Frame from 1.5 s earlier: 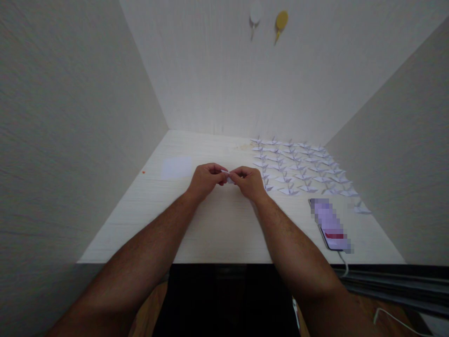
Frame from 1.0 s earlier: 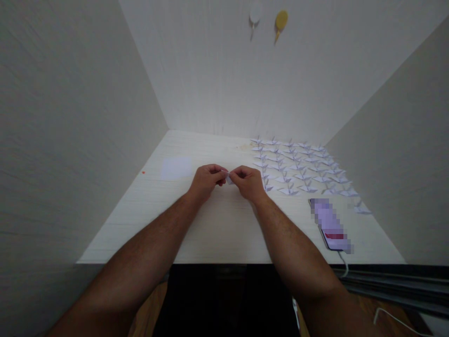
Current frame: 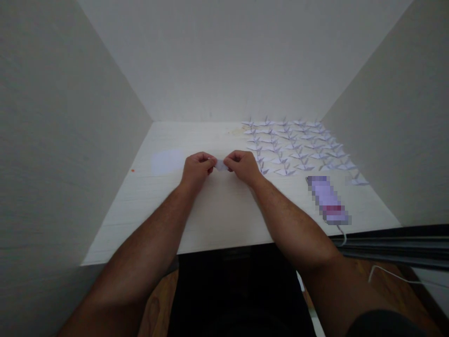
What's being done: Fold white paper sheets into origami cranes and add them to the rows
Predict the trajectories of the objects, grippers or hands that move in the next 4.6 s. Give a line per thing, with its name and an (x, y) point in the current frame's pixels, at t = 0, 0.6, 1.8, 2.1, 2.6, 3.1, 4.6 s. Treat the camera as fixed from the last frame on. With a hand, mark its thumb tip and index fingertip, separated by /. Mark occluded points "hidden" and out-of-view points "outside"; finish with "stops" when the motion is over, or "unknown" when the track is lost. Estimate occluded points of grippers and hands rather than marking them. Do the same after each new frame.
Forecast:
partly folded white origami paper: (220, 166) (220, 163) (221, 156) (222, 162) stops

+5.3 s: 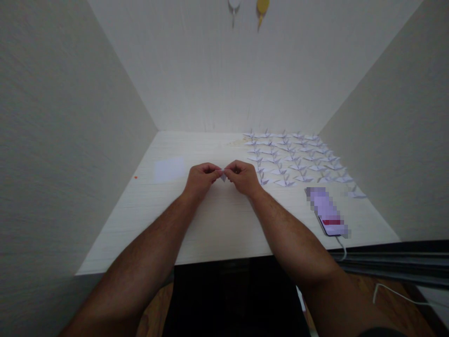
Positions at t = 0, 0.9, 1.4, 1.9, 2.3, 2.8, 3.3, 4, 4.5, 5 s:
left hand: (224, 171)/(221, 173) (223, 173)/(221, 175) (223, 170)/(223, 172) (223, 168)/(223, 163) (225, 171)/(224, 168) (223, 169)/(220, 166) (223, 168)/(221, 163) (223, 169)/(224, 164) stops
right hand: (225, 171)/(226, 173) (226, 172)/(227, 176) (226, 170)/(228, 174) (225, 171)/(224, 167) (229, 165)/(229, 172) (227, 170)/(225, 163) (228, 170)/(230, 170) (227, 169)/(227, 169) (223, 174)/(223, 171) (221, 173)/(224, 171)

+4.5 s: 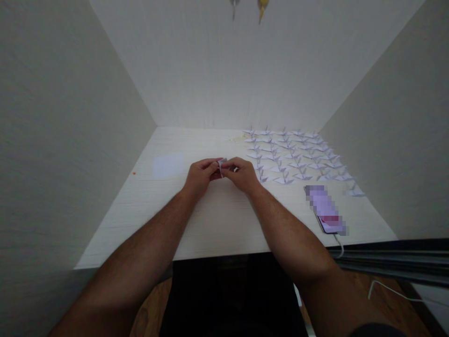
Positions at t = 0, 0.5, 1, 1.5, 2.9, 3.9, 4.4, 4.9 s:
left hand: (221, 162)/(223, 160) (224, 169)/(223, 160) (223, 168)/(223, 160) (225, 168)/(223, 160) (228, 170)/(228, 164) (222, 166)/(223, 163) stops
right hand: (221, 170)/(222, 168) (220, 170)/(222, 168) (219, 170)/(223, 168) (223, 168)/(224, 170) (231, 167)/(228, 166) (230, 167)/(228, 162) (227, 164)/(228, 162) (234, 165)/(228, 165)

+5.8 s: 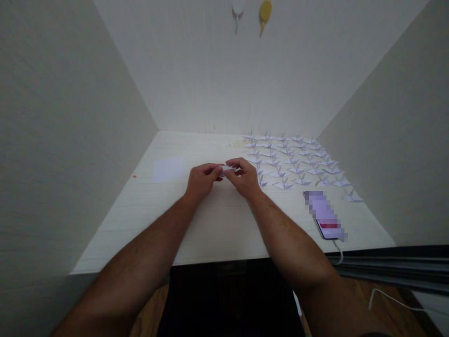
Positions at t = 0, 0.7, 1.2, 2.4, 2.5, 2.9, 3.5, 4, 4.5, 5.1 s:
partly folded white origami paper: (226, 170) (227, 173) (227, 174) (225, 171) (226, 171) (225, 173) (225, 172) (225, 174) (219, 169) (215, 168)
left hand: (224, 167)/(224, 167) (232, 180)/(229, 174) (227, 174)/(228, 171) (225, 170)/(225, 166) (224, 170)/(225, 167) (225, 168)/(225, 169) (226, 168)/(225, 167) (225, 171)/(224, 172) (221, 168)/(217, 168) (219, 169)/(218, 169)
right hand: (227, 171)/(227, 165) (233, 173)/(227, 171) (233, 170)/(228, 170) (237, 166)/(233, 165) (238, 166)/(233, 165) (239, 168)/(232, 167) (229, 166)/(229, 167) (231, 165)/(230, 169) (227, 168)/(226, 168) (219, 176)/(223, 168)

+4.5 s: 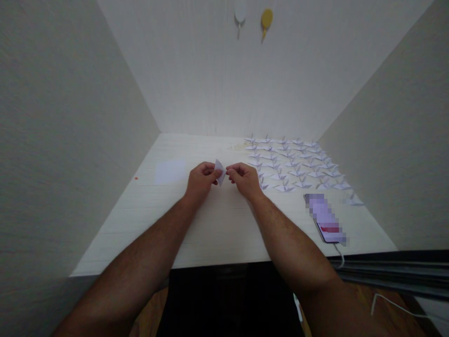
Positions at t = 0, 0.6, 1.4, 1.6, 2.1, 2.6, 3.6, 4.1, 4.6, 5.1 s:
right hand: (229, 170)/(227, 170) (220, 178)/(224, 170) (220, 178)/(224, 176) (221, 178)/(225, 175) (223, 179)/(226, 175) (224, 172)/(227, 176) (224, 173)/(227, 175) (226, 172)/(231, 175) (223, 173)/(230, 177) (222, 178)/(229, 180)

